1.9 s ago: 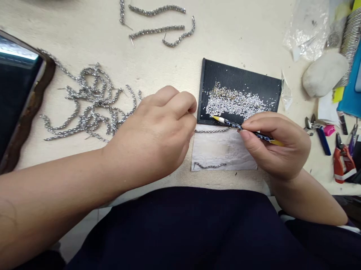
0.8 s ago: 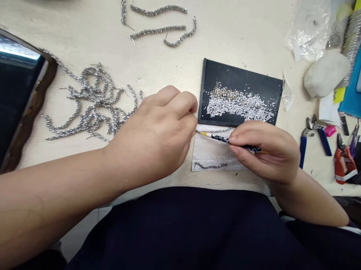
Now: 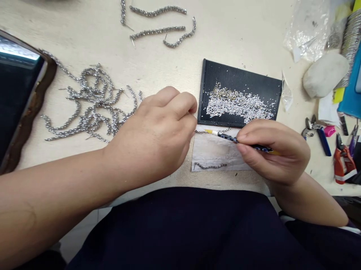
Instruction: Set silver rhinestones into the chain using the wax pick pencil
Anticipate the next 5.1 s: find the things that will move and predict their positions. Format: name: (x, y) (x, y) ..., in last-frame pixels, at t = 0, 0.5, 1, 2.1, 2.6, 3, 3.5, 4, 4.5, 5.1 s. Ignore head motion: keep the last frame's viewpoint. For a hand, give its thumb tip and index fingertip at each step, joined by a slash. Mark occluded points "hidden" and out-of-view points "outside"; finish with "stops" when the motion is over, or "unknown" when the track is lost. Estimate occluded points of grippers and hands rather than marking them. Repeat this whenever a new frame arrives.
black patterned wax pencil with yellow tips: (242, 142) (232, 144) (231, 145) (232, 144) (233, 142) (241, 139) (245, 133) (231, 144) (244, 134) (244, 131)
right hand: (235, 145)/(234, 147) (228, 149)/(226, 152) (227, 151)/(225, 154) (227, 150)/(226, 152) (227, 149)/(226, 151) (233, 141)/(232, 144) (236, 137)/(238, 138) (228, 149)/(224, 152) (236, 138)/(235, 141) (238, 133)/(236, 137)

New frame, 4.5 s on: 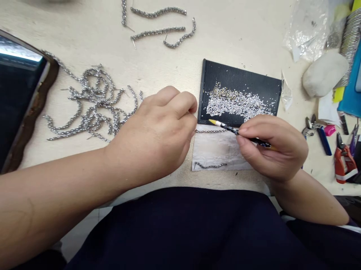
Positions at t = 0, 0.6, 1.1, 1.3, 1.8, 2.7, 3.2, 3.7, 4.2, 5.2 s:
black patterned wax pencil with yellow tips: (244, 133) (244, 130) (233, 140) (233, 139) (233, 139) (233, 139) (233, 139) (258, 134) (274, 134) (277, 136)
right hand: (236, 138)/(235, 140) (238, 132)/(236, 136) (226, 143)/(225, 145) (226, 143)/(224, 145) (226, 143)/(225, 144) (226, 143)/(223, 145) (227, 142)/(225, 145) (248, 136)/(250, 134) (258, 137)/(264, 136) (259, 135)/(260, 139)

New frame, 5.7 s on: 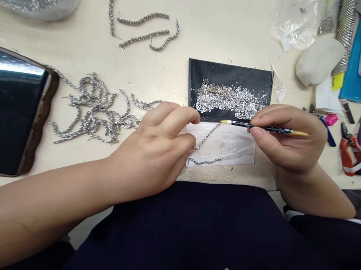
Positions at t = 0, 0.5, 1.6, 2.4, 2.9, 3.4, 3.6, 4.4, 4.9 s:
black patterned wax pencil with yellow tips: (264, 128) (261, 129) (239, 144) (221, 147) (221, 146) (222, 145) (224, 145) (239, 124) (228, 142)
left hand: (189, 143)/(185, 150) (186, 133)/(178, 139) (185, 128)/(175, 137) (184, 131)/(175, 139) (181, 135)/(176, 139) (187, 127)/(179, 135) (187, 127)/(178, 134) stops
right hand: (247, 129)/(250, 129) (244, 131)/(247, 131) (227, 148)/(225, 151) (215, 155)/(212, 157) (214, 151)/(210, 154) (216, 150)/(211, 152) (218, 150)/(213, 152) (230, 127)/(228, 125) (220, 146)/(217, 149)

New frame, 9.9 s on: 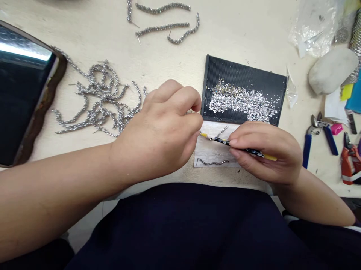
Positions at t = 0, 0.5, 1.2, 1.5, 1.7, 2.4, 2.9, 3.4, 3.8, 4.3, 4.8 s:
black patterned wax pencil with yellow tips: (239, 146) (238, 147) (237, 147) (237, 147) (246, 143) (252, 130) (253, 128) (253, 129) (254, 129) (255, 128) (239, 143)
right hand: (228, 151)/(228, 156) (230, 151)/(229, 156) (230, 152)/(227, 155) (230, 151)/(228, 156) (237, 145)/(236, 149) (243, 131)/(243, 132) (243, 130)/(242, 129) (243, 132)/(242, 131) (244, 131)/(243, 132) (244, 130)/(245, 129) (230, 147)/(228, 149)

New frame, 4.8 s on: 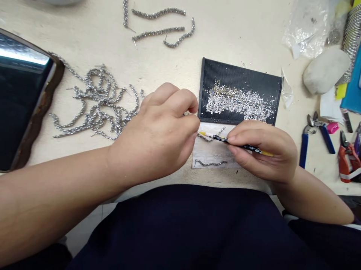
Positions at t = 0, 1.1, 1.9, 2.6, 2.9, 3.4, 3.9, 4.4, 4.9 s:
black patterned wax pencil with yellow tips: (236, 144) (250, 129) (232, 149) (242, 146) (250, 130) (241, 145) (236, 148) (234, 150) (253, 129)
right hand: (227, 148)/(225, 150) (240, 130)/(240, 130) (229, 153)/(225, 159) (231, 147)/(231, 151) (241, 129)/(239, 131) (232, 148)/(233, 153) (228, 151)/(228, 157) (227, 151)/(226, 159) (244, 128)/(243, 131)

